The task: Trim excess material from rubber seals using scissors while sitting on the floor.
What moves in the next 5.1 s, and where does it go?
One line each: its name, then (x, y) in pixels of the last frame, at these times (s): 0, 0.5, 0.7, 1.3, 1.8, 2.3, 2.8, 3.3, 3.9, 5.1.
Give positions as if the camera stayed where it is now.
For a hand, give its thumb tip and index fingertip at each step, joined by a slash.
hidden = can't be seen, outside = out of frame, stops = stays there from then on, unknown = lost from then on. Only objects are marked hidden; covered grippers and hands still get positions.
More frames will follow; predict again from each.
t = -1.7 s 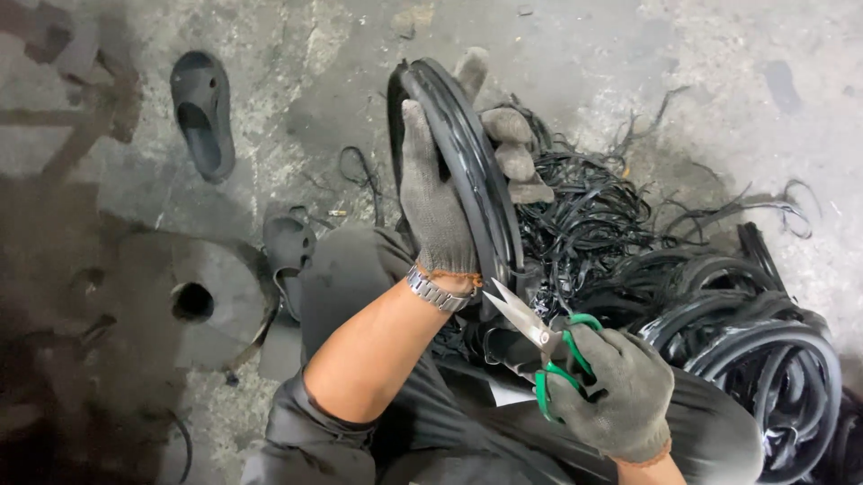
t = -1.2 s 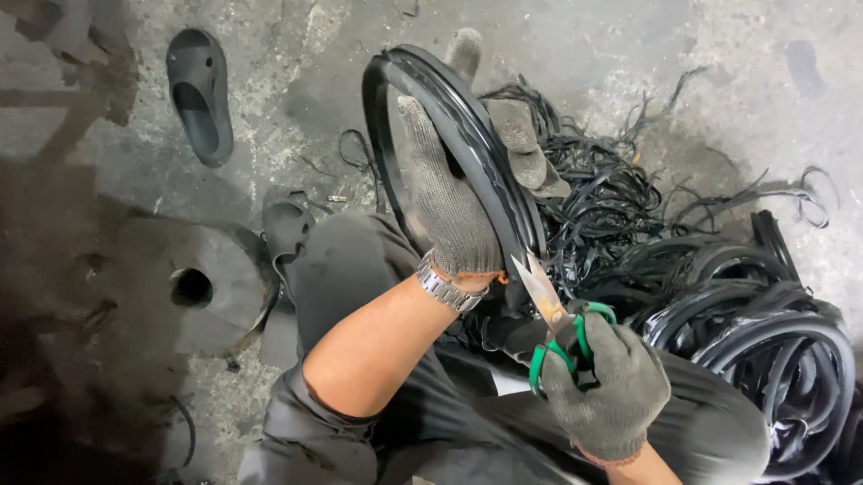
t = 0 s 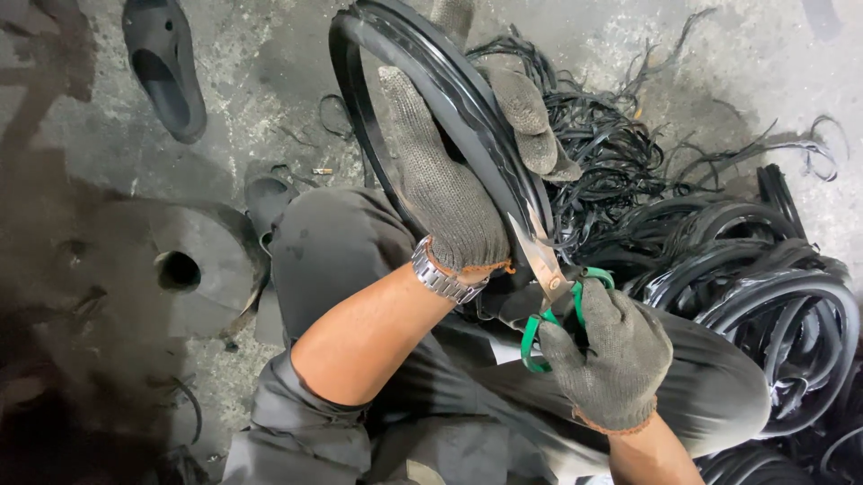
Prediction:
black rubber seal ring: (465, 121) (454, 122) (456, 120) (458, 123) (470, 119) (475, 118) (486, 119) (509, 117) (490, 127) (500, 122)
green-handled scissors: (554, 284) (562, 288) (565, 287) (573, 291) (576, 291) (579, 289) (580, 287) (586, 284) (554, 289) (573, 287)
left hand: (340, 245)/(393, 240) (393, 103)/(504, 121) (388, 96)/(512, 130) (402, 96)/(523, 116) (393, 201)/(443, 199) (435, 112)/(532, 91) (455, 128)/(551, 81) (486, 125)/(573, 78) (450, 122)/(521, 49) (456, 129)/(545, 68)
right hand: (539, 325)/(584, 279) (549, 328)/(585, 290) (554, 324)/(589, 286) (570, 326)/(595, 286) (565, 322)/(596, 287) (568, 321)/(603, 283) (569, 320)/(599, 286) (582, 317)/(603, 283) (542, 332)/(589, 285) (559, 321)/(598, 284)

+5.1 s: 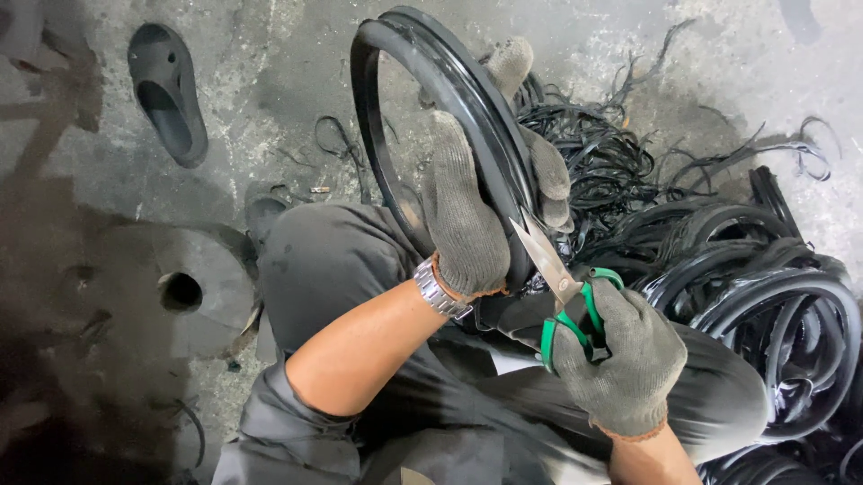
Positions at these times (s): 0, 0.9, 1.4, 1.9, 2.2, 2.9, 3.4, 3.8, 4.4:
black rubber seal ring: (479, 128) (483, 130) (482, 130) (484, 128) (486, 129) (508, 126) (546, 130) (582, 144) (583, 150)
green-handled scissors: (565, 287) (559, 287) (565, 286) (573, 288) (577, 288) (590, 286) (624, 265) (746, 275) (648, 265)
left hand: (435, 136)/(522, 75) (448, 145)/(531, 86) (453, 152)/(533, 91) (457, 153)/(544, 99) (470, 155)/(547, 104) (529, 170)/(572, 205) (595, 244)/(582, 262) (594, 229)/(620, 230) (582, 210)/(618, 171)
right hand: (553, 321)/(589, 283) (542, 320)/(585, 282) (558, 317)/(587, 289) (564, 323)/(596, 287) (568, 319)/(602, 283) (581, 321)/(612, 288) (622, 300)/(639, 273) (766, 310)/(712, 291) (581, 300)/(625, 269)

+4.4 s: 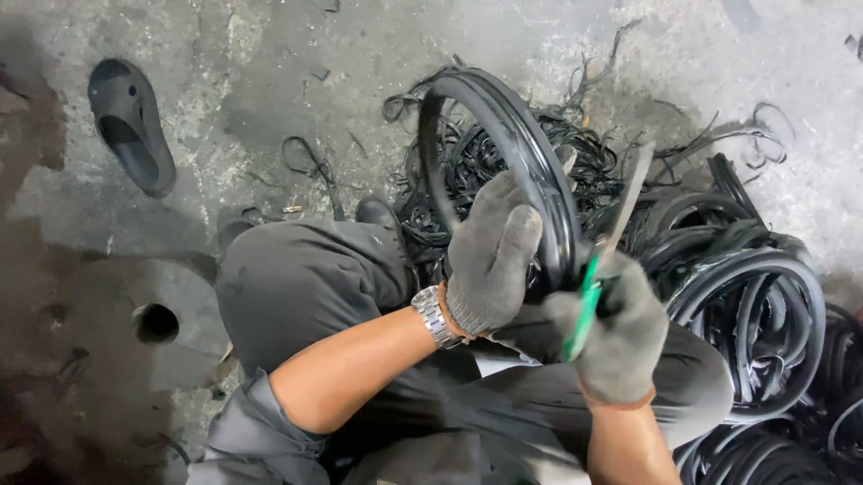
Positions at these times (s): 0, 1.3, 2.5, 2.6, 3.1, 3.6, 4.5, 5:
black rubber seal ring: (519, 155) (376, 152) (381, 150) (380, 149) (390, 147) (411, 144) (456, 159) (412, 148)
green-handled scissors: (604, 256) (527, 299) (522, 290) (520, 289) (519, 284) (524, 281) (617, 256) (515, 277)
left hand: (523, 212)/(557, 171) (283, 118)/(356, 47) (302, 126)/(372, 55) (314, 135)/(386, 66) (338, 142)/(423, 80) (371, 149)/(454, 97) (427, 148)/(511, 118) (371, 154)/(460, 99)
right hand: (546, 297)/(584, 262) (526, 331)/(560, 287) (516, 324)/(553, 283) (514, 322)/(553, 282) (517, 322)/(552, 277) (518, 317)/(557, 276) (618, 290)/(597, 253) (506, 314)/(546, 271)

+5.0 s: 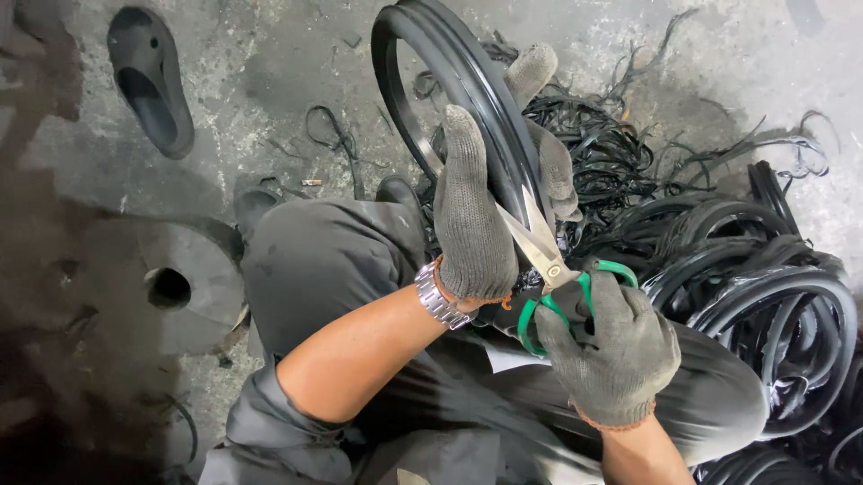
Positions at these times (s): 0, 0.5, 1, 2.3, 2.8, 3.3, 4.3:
black rubber seal ring: (488, 121) (491, 121) (483, 118) (508, 122) (512, 119) (551, 139) (446, 122)
green-handled scissors: (556, 272) (562, 269) (558, 271) (568, 270) (576, 271) (628, 263) (573, 293)
left hand: (452, 120)/(544, 75) (457, 118)/(540, 72) (436, 106)/(533, 61) (491, 142)/(564, 119) (495, 143)/(550, 166) (541, 172)/(605, 136) (375, 79)/(477, 12)
right hand: (540, 308)/(591, 270) (551, 301)/(589, 277) (545, 301)/(592, 265) (554, 303)/(601, 265) (564, 305)/(598, 278) (571, 285)/(627, 255) (564, 326)/(596, 301)

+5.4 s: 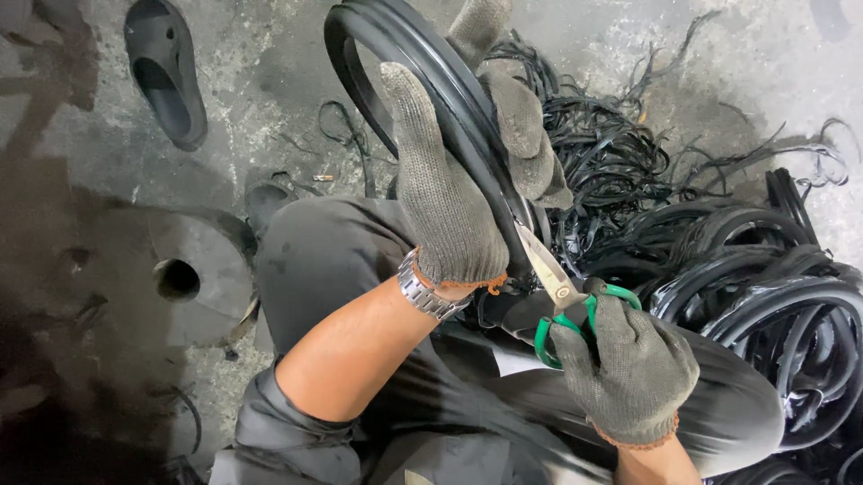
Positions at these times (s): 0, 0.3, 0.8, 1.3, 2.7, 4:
black rubber seal ring: (456, 119) (465, 110) (497, 117) (467, 109) (488, 115) (500, 110)
green-handled scissors: (564, 292) (565, 291) (585, 289) (569, 292) (599, 302) (572, 285)
left hand: (393, 81)/(491, 17) (412, 94)/(509, 29) (457, 109)/(563, 67) (413, 75)/(513, 23) (429, 92)/(539, 44) (466, 118)/(572, 73)
right hand: (555, 322)/(598, 290) (554, 320)/(599, 284) (575, 322)/(593, 312) (559, 325)/(603, 287) (577, 320)/(620, 299) (557, 317)/(609, 278)

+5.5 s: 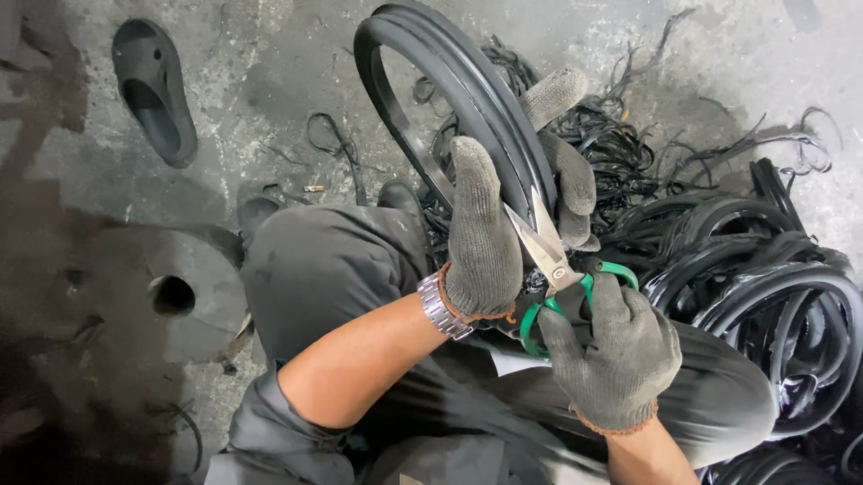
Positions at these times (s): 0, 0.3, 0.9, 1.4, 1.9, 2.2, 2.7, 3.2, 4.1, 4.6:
black rubber seal ring: (488, 124) (488, 122) (515, 129) (536, 184) (456, 146) (432, 126) (435, 135) (424, 129) (450, 127) (465, 121)
green-handled scissors: (560, 275) (560, 270) (640, 274) (621, 300) (584, 296) (561, 305) (554, 291) (547, 286) stops
left hand: (454, 135)/(566, 101) (464, 142)/(566, 109) (499, 146)/(585, 133) (468, 110)/(580, 81) (371, 91)/(479, 39) (335, 73)/outside (347, 82)/(448, 27) (349, 83)/(447, 41) (394, 107)/(496, 72) (433, 119)/(532, 85)
right hand: (543, 311)/(596, 271) (543, 307)/(596, 269) (600, 301)/(620, 267) (567, 325)/(621, 282) (575, 325)/(592, 309) (559, 335)/(590, 295) (547, 321)/(583, 289) (536, 314)/(584, 276) stops

